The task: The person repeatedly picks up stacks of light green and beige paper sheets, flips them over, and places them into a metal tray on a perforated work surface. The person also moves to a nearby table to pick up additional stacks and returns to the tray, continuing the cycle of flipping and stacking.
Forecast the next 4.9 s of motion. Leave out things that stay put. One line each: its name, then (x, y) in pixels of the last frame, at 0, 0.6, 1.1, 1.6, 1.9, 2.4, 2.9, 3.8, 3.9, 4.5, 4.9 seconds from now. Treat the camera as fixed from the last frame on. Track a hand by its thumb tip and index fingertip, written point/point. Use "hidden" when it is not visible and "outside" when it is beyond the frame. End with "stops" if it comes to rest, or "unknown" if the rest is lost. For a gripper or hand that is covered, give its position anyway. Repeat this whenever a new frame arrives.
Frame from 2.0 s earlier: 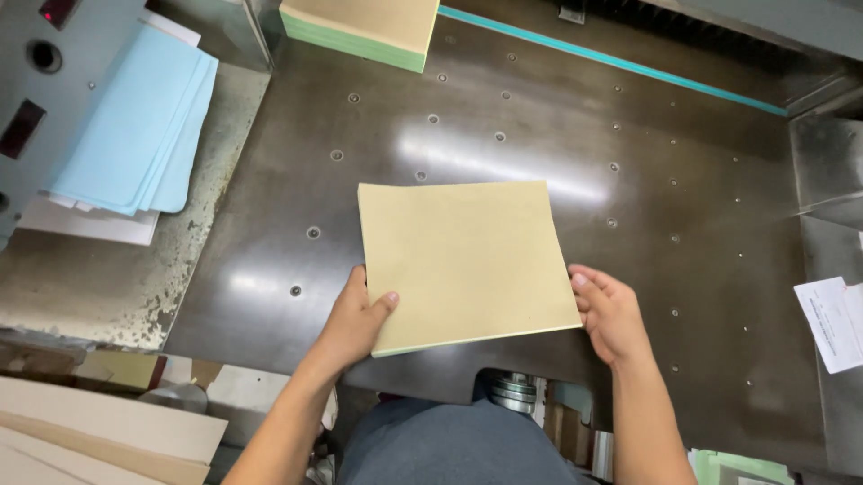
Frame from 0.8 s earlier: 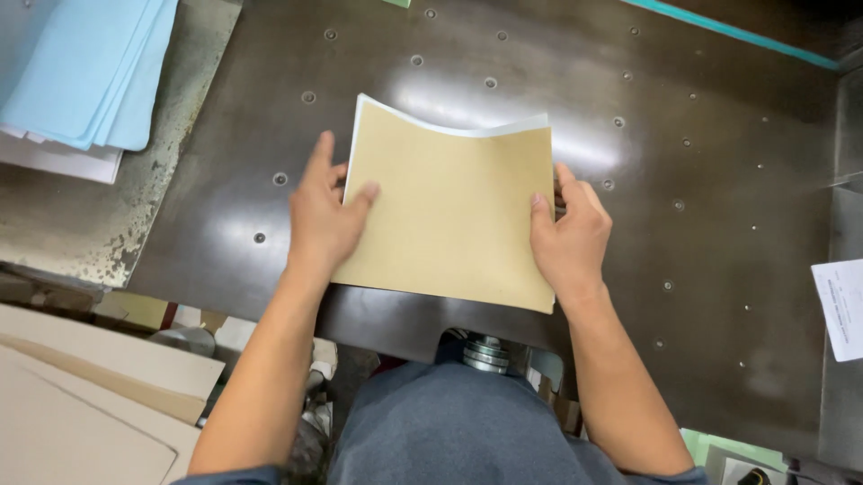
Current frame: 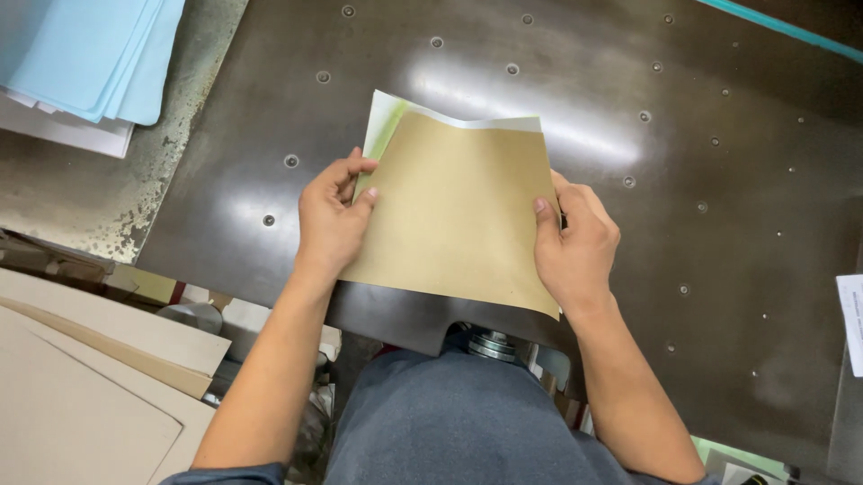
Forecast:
stack of green and yellow sheets with beige cover: (456, 209) (480, 220) (489, 217) (473, 226) (422, 237) (417, 230) (461, 213) (419, 211) (430, 207) (412, 238) (451, 201)
left hand: (374, 194)/(376, 167) (431, 247)/(441, 203) (459, 269)/(458, 232) (359, 212)/(318, 190) (347, 215)/(321, 206) (299, 229)/(306, 214) (325, 252)/(319, 228) (351, 231)/(337, 242) (355, 224)/(365, 239) (367, 213)/(353, 210) (326, 287)/(315, 257)
right hand: (542, 200)/(546, 172) (554, 204)/(562, 178) (566, 198)/(571, 178) (572, 221)/(577, 201) (506, 213)/(512, 191) (523, 227)/(521, 201) (563, 266)/(568, 252) (486, 268)/(476, 251) (490, 273)/(479, 255) (446, 199)/(448, 163) (532, 256)/(545, 227)

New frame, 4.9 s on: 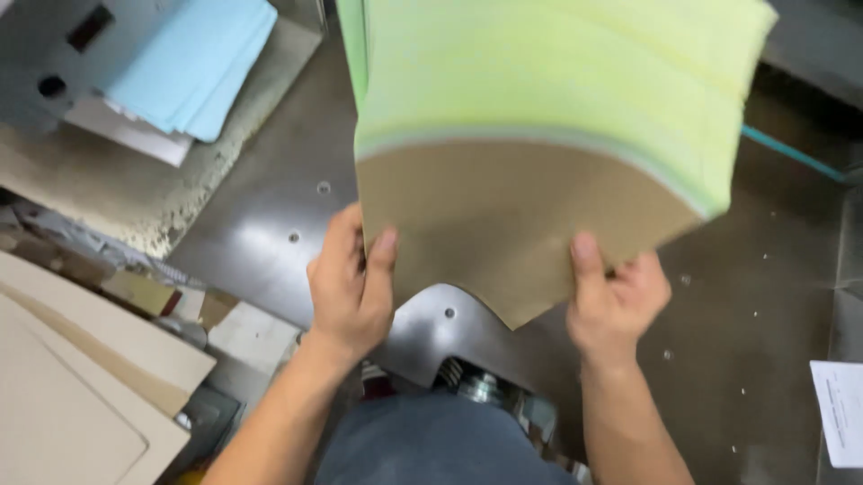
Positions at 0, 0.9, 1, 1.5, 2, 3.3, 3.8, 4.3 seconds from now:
stack of green and yellow sheets with beige cover: (519, 175) (538, 248) (544, 244) (541, 251) (538, 233) (549, 221) (480, 234) (464, 238)
left hand: (388, 233)/(383, 204) (445, 258)/(426, 210) (454, 254)/(437, 206) (447, 257)/(435, 211) (417, 242)/(366, 201) (430, 208)/(417, 177) (462, 226)/(441, 183) (379, 222)/(371, 212)
right hand: (580, 237)/(590, 218) (578, 293)/(597, 259) (577, 288)/(595, 257) (573, 286)/(600, 253) (558, 269)/(574, 247) (552, 274)/(565, 255) (506, 286)/(502, 262) (585, 270)/(546, 252)

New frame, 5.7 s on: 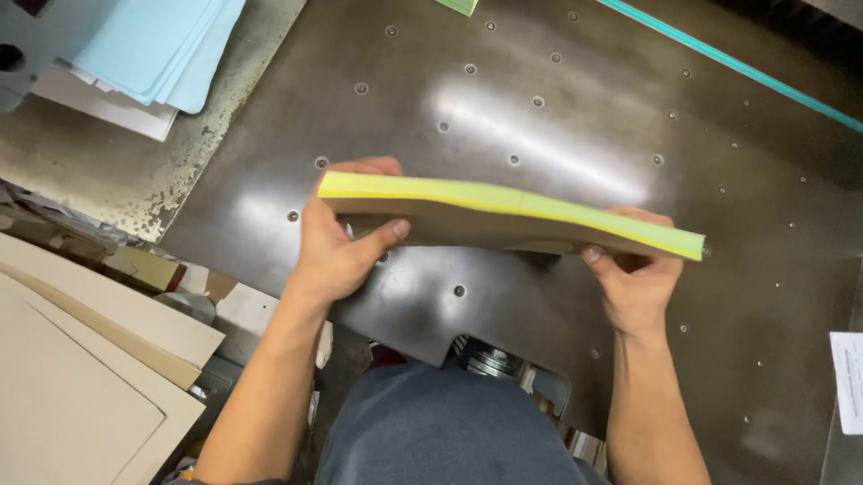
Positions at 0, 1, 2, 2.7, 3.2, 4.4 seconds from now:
stack of green and yellow sheets with beige cover: (506, 220) (501, 212) (597, 150) (563, 200) (472, 176) (468, 229)
left hand: (402, 220)/(388, 185) (390, 239)/(353, 117) (465, 180)/(457, 152) (447, 229)/(440, 197) (427, 246)/(424, 229) (390, 198)/(388, 175)
right hand: (589, 245)/(615, 222) (565, 251)/(587, 224) (651, 221)/(682, 158) (582, 241)/(604, 219) (540, 209)/(548, 168) (551, 240)/(549, 213)

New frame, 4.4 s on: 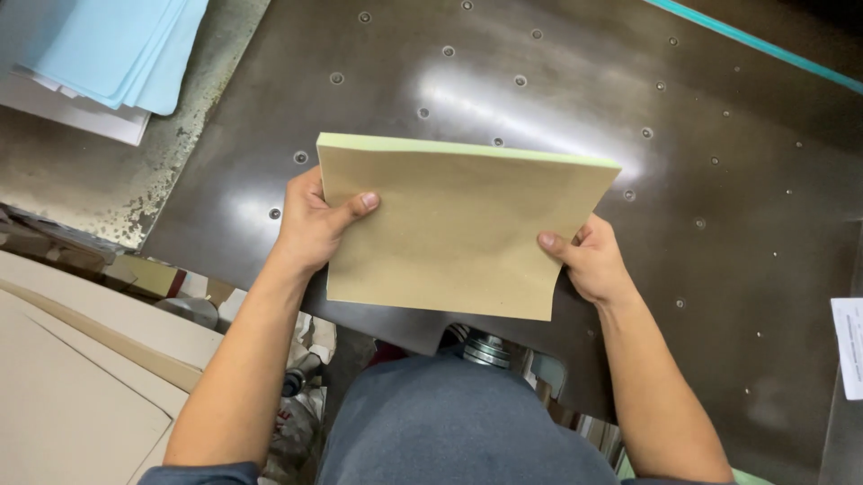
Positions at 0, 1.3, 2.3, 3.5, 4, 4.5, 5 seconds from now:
stack of green and yellow sheets with beige cover: (456, 226) (403, 201) (348, 276) (315, 266) (459, 203) (455, 219) (431, 211)
left hand: (375, 197)/(373, 175) (280, 148)/(224, 126) (265, 307)/(263, 288) (296, 297)/(286, 266) (325, 236)/(311, 200) (327, 231)/(324, 208) (309, 227)/(307, 188)
right hand: (541, 236)/(539, 208) (476, 228)/(467, 214) (411, 233)/(409, 196) (366, 238)/(320, 168) (570, 244)/(608, 188) (536, 247)/(548, 228) (540, 277)/(540, 254)

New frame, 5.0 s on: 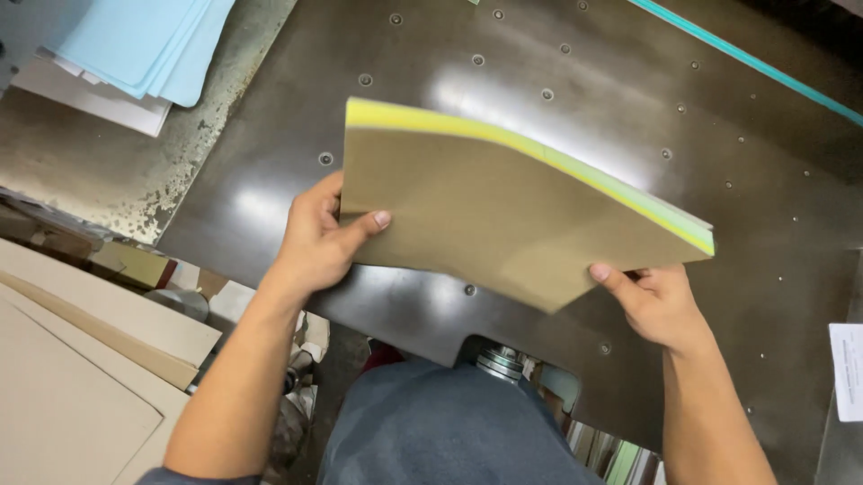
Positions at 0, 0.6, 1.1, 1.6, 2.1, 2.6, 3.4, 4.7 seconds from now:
stack of green and yellow sheets with beige cover: (499, 202) (480, 236) (474, 253) (491, 243) (559, 6) outside outside outside
left hand: (383, 213)/(382, 175) (357, 214)/(319, 194) (426, 314)/(425, 299) (423, 284)/(422, 250) (486, 22)/outside outside outside outside
right hand: (598, 270)/(597, 248) (552, 311)/(544, 296) (541, 348)/(532, 326) (577, 334)/(569, 300) (630, 112)/(623, 87) outside outside outside

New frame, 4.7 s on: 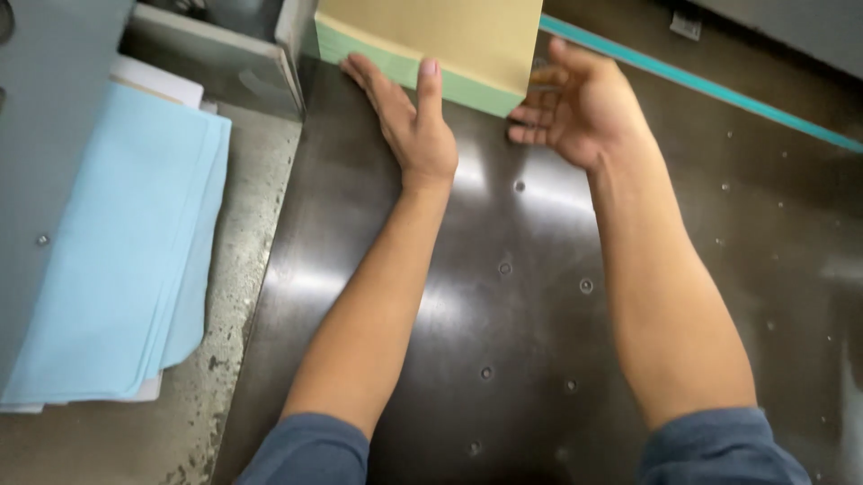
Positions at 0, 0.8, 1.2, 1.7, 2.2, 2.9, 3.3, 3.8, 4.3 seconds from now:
stack of green and yellow sheets with beige cover: (431, 38) (433, 52) (451, 47) (444, 43) (477, 59) (506, 85) (478, 87) (430, 80) (411, 78)
left hand: (429, 61)/(356, 49) (500, 108)/(499, 83) (486, 71)/(486, 56) (483, 80)/(488, 72) (502, 143)/(526, 104) (531, 141)/(566, 85) (515, 138)/(527, 91) (475, 124)/(477, 86) (456, 116)/(458, 86)
right hand: (557, 38)/(514, 73) (552, 134)/(552, 103) (554, 144)/(551, 117) (555, 157)/(547, 129) (582, 163)/(578, 135) (608, 175)/(601, 148) (584, 167)/(576, 142) (545, 150)/(536, 127) (531, 145)/(519, 121)

